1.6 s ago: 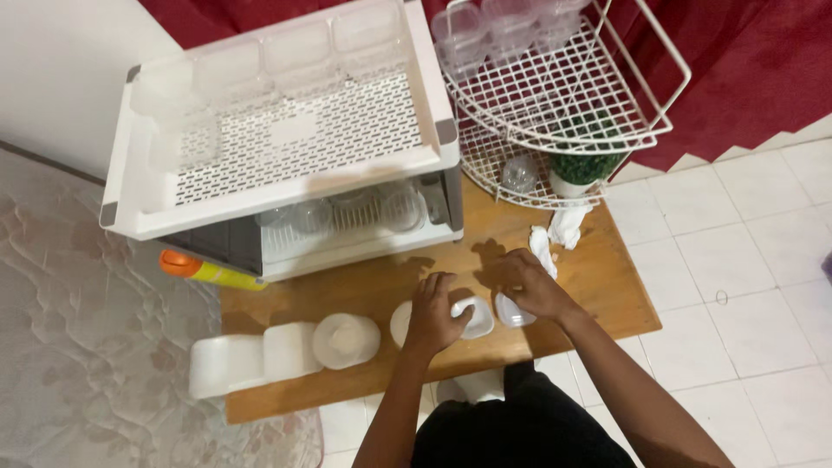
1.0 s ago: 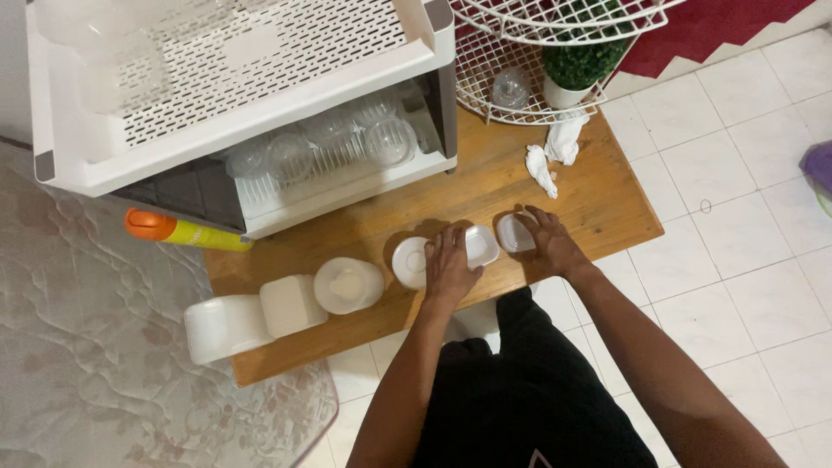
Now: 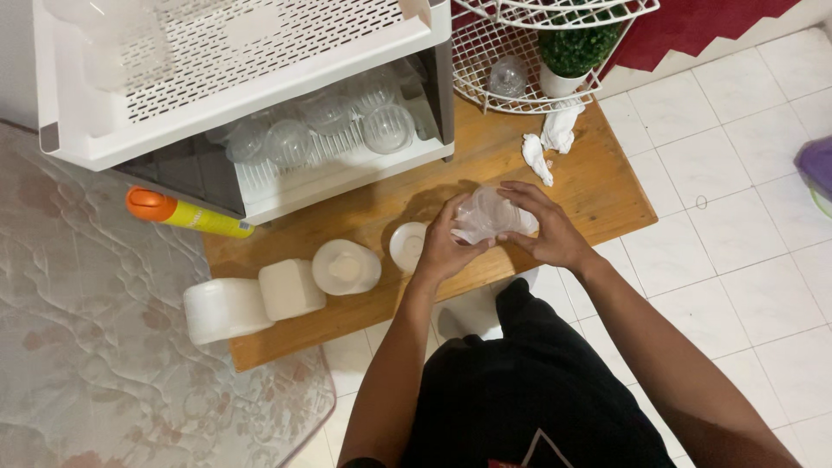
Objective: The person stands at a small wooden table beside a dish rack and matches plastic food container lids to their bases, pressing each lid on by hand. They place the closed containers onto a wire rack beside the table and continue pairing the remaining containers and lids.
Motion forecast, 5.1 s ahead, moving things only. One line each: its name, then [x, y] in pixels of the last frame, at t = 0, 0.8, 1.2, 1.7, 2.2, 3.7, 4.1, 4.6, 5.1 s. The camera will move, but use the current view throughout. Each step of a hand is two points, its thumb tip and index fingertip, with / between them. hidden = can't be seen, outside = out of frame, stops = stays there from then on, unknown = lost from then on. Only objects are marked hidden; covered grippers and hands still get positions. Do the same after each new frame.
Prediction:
small clear square container base: [476, 221] [492, 209] [503, 214] [510, 208] [508, 196] [531, 152] [571, 50] outside outside
small clear square lid: [499, 211] [495, 204] [505, 209] [511, 202] [509, 189] [533, 145] [573, 41] outside outside
left hand: [492, 245]/[468, 195] [469, 203]/[471, 192] [479, 197]/[487, 193] [485, 194]/[493, 187] [493, 202]/[488, 181] [503, 147]/[507, 137] [528, 75]/[521, 54] [536, 47]/outside [520, 61]/outside
right hand: [501, 240]/[497, 192] [504, 223]/[503, 176] [528, 192]/[511, 201] [534, 183]/[516, 191] [525, 199]/[510, 193] [541, 177]/[551, 118] [590, 75]/[600, 1] outside outside

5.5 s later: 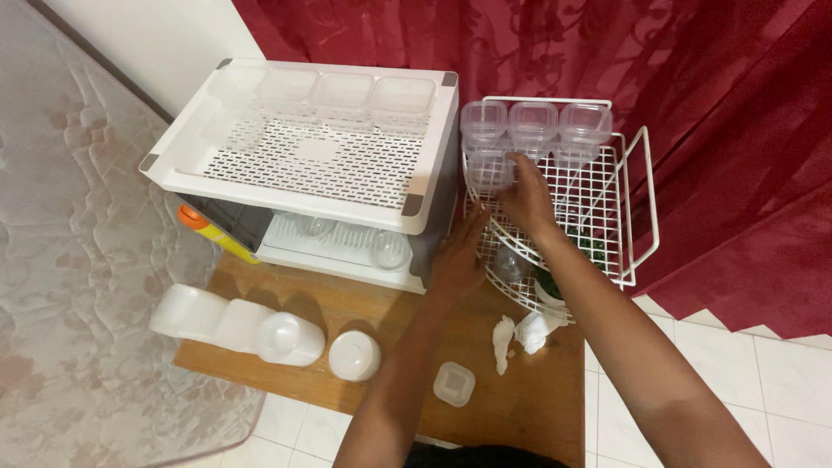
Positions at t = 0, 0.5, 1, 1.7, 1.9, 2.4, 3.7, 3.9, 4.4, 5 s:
clear round container base: [286, 338] [286, 338] [286, 338] [286, 338] [286, 338] [282, 325] [287, 321] [298, 318] [304, 324] [325, 335]
clear round lid: [354, 356] [354, 356] [354, 356] [354, 356] [354, 356] [354, 356] [289, 325] [282, 324] [287, 323] [309, 333]
left hand: [474, 262]/[486, 208] [475, 263]/[486, 207] [483, 255]/[478, 206] [404, 311]/[411, 296] [353, 329]/[360, 314] [250, 352]/[233, 327] [267, 347]/[218, 309] [275, 352]/[246, 304] [253, 327]/[260, 321] [266, 332]/[276, 321]
right hand: [499, 194]/[508, 154] [501, 203]/[512, 156] [515, 197]/[526, 163] [453, 296]/[443, 281] [404, 312]/[391, 300] [311, 349]/[327, 301] [254, 359]/[261, 301] [255, 357]/[254, 304] [258, 358]/[259, 303] [298, 323]/[296, 326]

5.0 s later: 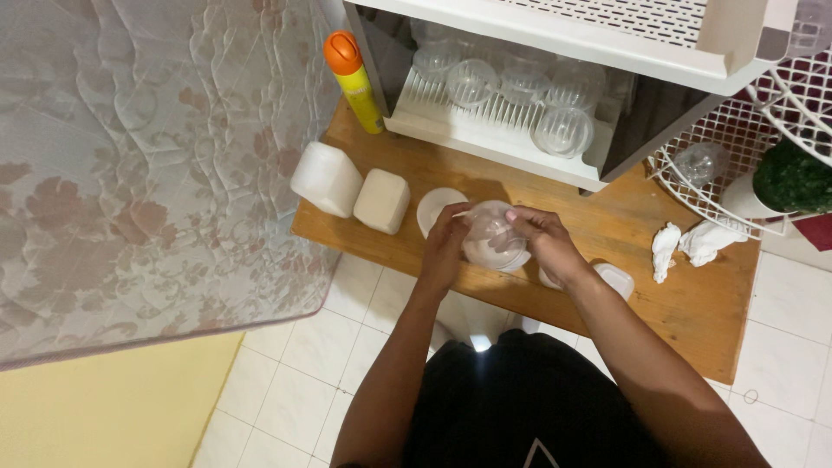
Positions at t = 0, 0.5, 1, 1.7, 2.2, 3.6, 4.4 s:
clear round container base: [493, 235] [489, 241] [480, 242] [487, 248] [519, 209] [582, 134] [579, 112]
clear round lid: [494, 230] [490, 237] [481, 239] [486, 246] [519, 206] [586, 123] [579, 102]
left hand: [468, 222]/[471, 211] [468, 215]/[471, 216] [454, 214]/[469, 219] [466, 220]/[478, 218] [485, 221]/[484, 205] [524, 141]/[521, 130] [486, 219]/[484, 192]
right hand: [509, 216]/[496, 219] [492, 269]/[488, 221] [490, 262]/[484, 222] [513, 231]/[497, 225] [539, 216]/[538, 216] [597, 132]/[592, 125] [522, 220]/[531, 211]

